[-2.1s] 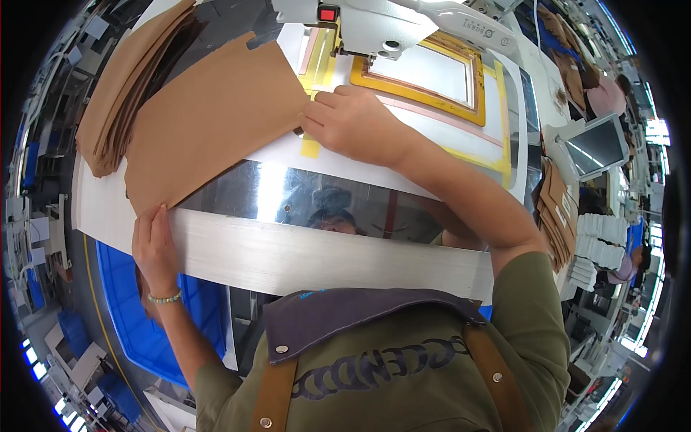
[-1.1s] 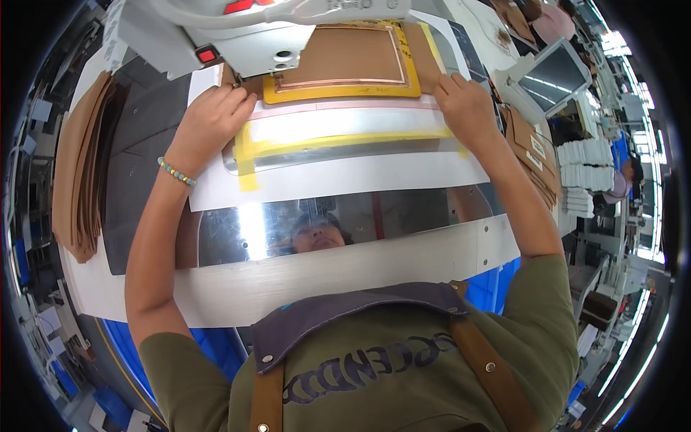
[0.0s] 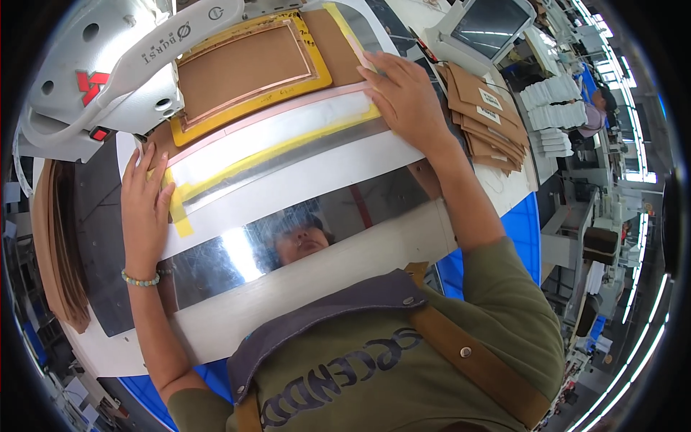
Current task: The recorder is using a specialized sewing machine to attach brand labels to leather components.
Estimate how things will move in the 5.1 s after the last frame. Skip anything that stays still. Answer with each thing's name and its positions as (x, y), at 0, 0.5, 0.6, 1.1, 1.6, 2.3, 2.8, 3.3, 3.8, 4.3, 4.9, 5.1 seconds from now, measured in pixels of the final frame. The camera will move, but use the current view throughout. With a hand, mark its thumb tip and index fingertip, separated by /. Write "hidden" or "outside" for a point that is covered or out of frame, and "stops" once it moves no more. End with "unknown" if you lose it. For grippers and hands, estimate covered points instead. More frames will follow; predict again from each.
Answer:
large brown leather panel: (248, 73) (248, 75) (249, 75) (230, 84) (222, 87) (244, 73) (258, 70) (282, 62) stops
small brown leather piece with brand label: (484, 97) (484, 97) (484, 97) (484, 97) (484, 97) (484, 97) (484, 97) (471, 89) (488, 80) (247, 55) (226, 84) (244, 77)
left hand: (166, 184)/(165, 154) (167, 184)/(164, 153) (168, 183)/(164, 154) (168, 185)/(160, 152) (173, 189)/(163, 158) (164, 194)/(157, 160) (165, 189)/(161, 155) (158, 201)/(159, 166) outside outside (152, 140)/(154, 125) (174, 116)/(184, 94)
right hand: (366, 95)/(362, 73) (375, 87)/(368, 81) (378, 92)/(368, 84) (373, 110)/(364, 78) (371, 110)/(365, 78) (366, 113)/(365, 80) (369, 113)/(371, 82) (481, 70)/(482, 60) (505, 82)/(505, 86) (249, 35)/(246, 37) (232, 76)/(223, 76) (218, 100)/(208, 103)

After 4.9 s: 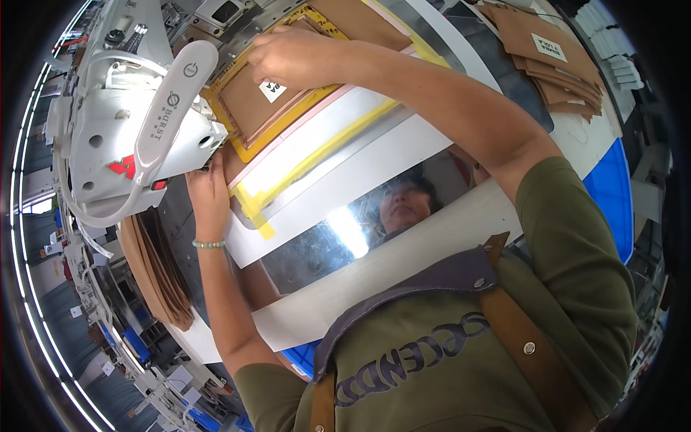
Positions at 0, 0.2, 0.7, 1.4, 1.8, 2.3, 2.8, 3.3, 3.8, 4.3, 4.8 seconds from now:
small brown leather piece with brand label: (270, 86) (284, 75) (283, 71) (282, 69) (274, 77) (274, 79) (281, 66) (281, 66) (272, 63) (283, 67) (295, 102)
left hand: (218, 159)/(215, 145) (230, 134)/(231, 111) (228, 121)/(228, 104) (227, 120)/(227, 99) (230, 120)/(229, 99) (234, 120)/(231, 101) (226, 119)/(229, 104) (225, 114)/(231, 101) (223, 110)/(225, 98) (224, 131)/(217, 117) (206, 153)/(204, 145)
right hand: (271, 80)/(263, 82) (266, 107)/(257, 112) (270, 118)/(253, 136) (265, 117)/(251, 126) (280, 73)/(283, 69) (281, 72)/(281, 74) (273, 111)/(253, 130) (272, 112)/(255, 132) (267, 111)/(251, 130) (267, 111)/(252, 122) (267, 113)/(251, 123)

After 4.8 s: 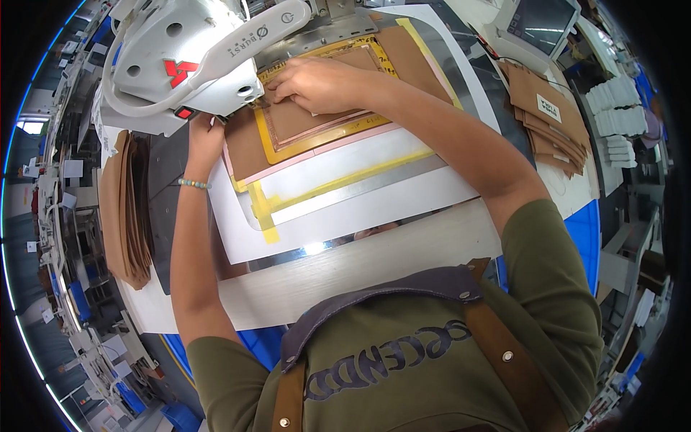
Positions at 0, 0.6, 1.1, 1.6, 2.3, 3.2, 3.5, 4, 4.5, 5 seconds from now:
small brown leather piece with brand label: (322, 95) (329, 118) (336, 113) (335, 111) (333, 111) (338, 113) (334, 114) (332, 115) (326, 117) (306, 126)
left hand: (222, 115)/(221, 107) (416, 291)/(455, 280) (332, 200)/(351, 168) (316, 152)/(315, 116) (320, 160)/(327, 120) (402, 234)/(440, 216) (320, 147)/(319, 115) (315, 148)/(310, 115) (317, 147)/(308, 116) (324, 144)/(317, 114)
right hand: (296, 95)/(277, 99) (304, 120)/(288, 119) (401, 97)/(385, 85) (394, 96)/(380, 85) (401, 93)/(378, 81) (400, 91)/(377, 76) (402, 93)/(378, 78) (400, 95)/(374, 78) (393, 95)/(366, 82) (366, 102)/(346, 91)

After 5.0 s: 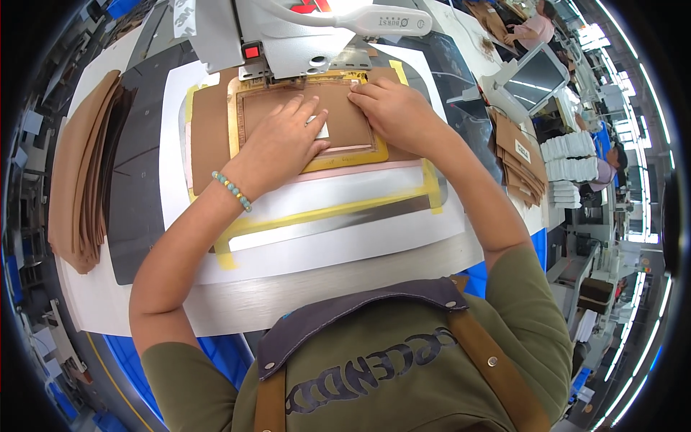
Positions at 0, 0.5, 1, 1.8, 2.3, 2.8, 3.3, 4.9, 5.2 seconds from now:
small brown leather piece with brand label: (307, 121) (275, 126) (247, 129) (246, 132) (246, 130) (244, 129) (238, 129) (232, 92) (235, 83)
left hand: (323, 143)/(323, 112) (312, 140)/(312, 108) (286, 136)/(284, 110) (275, 151)/(276, 128) (264, 148)/(281, 128) (271, 149)/(287, 117) (270, 181)/(287, 142) (270, 133)/(278, 108) (266, 110)/(275, 86)
right hand: (371, 112)/(355, 97) (338, 114)/(324, 98) (455, 273)/(465, 270) (408, 310)/(403, 301) (413, 312)/(404, 302) (371, 160)/(350, 142) (323, 174)/(301, 159) (324, 141)/(303, 123) (330, 205)/(288, 180)

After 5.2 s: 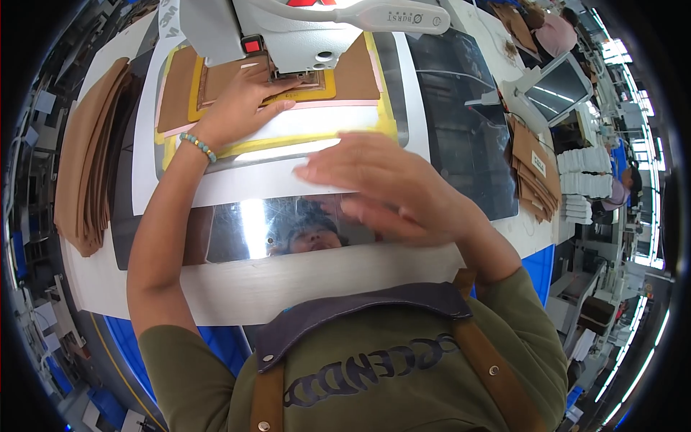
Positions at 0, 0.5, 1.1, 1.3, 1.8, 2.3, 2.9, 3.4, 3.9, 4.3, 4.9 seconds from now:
large brown leather panel: (356, 76) (356, 76) (356, 76) (356, 76) (379, 68) (320, 78) (108, 321) (179, 345) hidden hidden hidden
small brown leather piece with brand label: (259, 73) (267, 75) (267, 75) (267, 75) (267, 75) (316, 66) (108, 307) (179, 351) hidden hidden hidden
thin translucent white sheet: (292, 123) (292, 123) (292, 123) (292, 123) (292, 123) (292, 123) (292, 123) (292, 123) (292, 123) (342, 134) (353, 132)
left hand: (289, 102)/(299, 78) (195, 105)/(193, 85) (193, 97)/(193, 75) (220, 88)/(222, 68) (269, 79)/(257, 75) (213, 68)/(219, 63) (122, 382)/(103, 375) (211, 390)/(204, 383) (130, 251)/(128, 228) (296, 148)/(289, 120) (280, 154)/(273, 139)
right hand: (349, 209)/(310, 181) (493, 418)/outside (384, 177)/(367, 157) (383, 181)/(375, 145) (407, 174)/(417, 127) (350, 155)/(331, 140) (356, 148)/(330, 130) unknown

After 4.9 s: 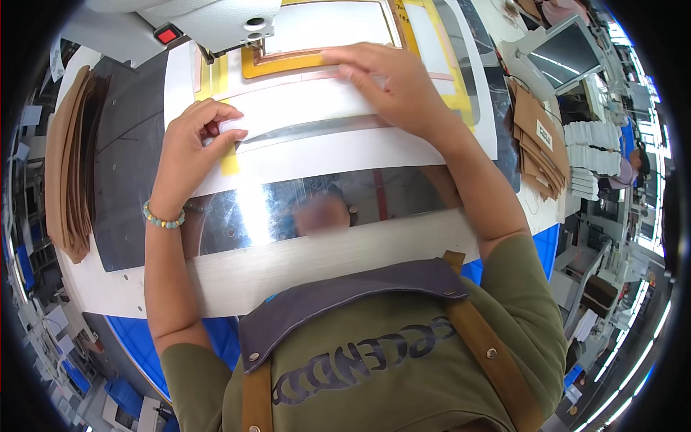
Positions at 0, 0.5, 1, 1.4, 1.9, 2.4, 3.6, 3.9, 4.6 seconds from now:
thin translucent white sheet: (318, 103) (331, 102) (324, 101) (318, 107) (318, 102) (346, 37) (338, 17) (340, 11) (327, 33)
left hand: (239, 136)/(231, 121) (245, 131)/(250, 110) (246, 129)/(242, 124) (246, 124)/(240, 134) (250, 132)/(250, 121) (263, 122)/(251, 82) (263, 111)/(247, 71) (265, 114)/(248, 72) (256, 102)/(242, 72)
right hand: (346, 73)/(328, 58) (431, 112)/(431, 74) (390, 99)/(387, 72) (285, 124)/(289, 104) (296, 86)/(296, 87) (335, 23)/(322, 19) (287, 50)/(273, 48) (292, 46)/(274, 48) (367, 23)/(363, 25)

